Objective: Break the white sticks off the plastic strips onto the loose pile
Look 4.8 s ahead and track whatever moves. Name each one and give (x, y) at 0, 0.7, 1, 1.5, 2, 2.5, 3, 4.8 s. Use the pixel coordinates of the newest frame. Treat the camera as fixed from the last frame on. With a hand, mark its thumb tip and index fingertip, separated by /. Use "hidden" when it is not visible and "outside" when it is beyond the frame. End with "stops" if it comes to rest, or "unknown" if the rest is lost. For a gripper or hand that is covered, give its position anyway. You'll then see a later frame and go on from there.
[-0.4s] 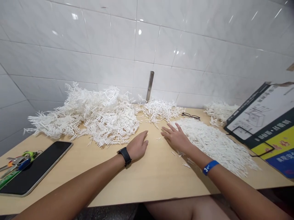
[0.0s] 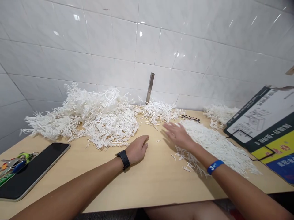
pile of loose white sticks: (211, 145) (200, 147) (200, 148) (199, 147) (204, 148) (200, 148) stops
right hand: (166, 134)/(161, 129) (188, 121)/(188, 116) (188, 137)/(190, 128) (193, 134)/(192, 127) (203, 122)/(203, 116) (196, 140)/(193, 131) (188, 146)/(182, 132) (240, 146)/(240, 145)

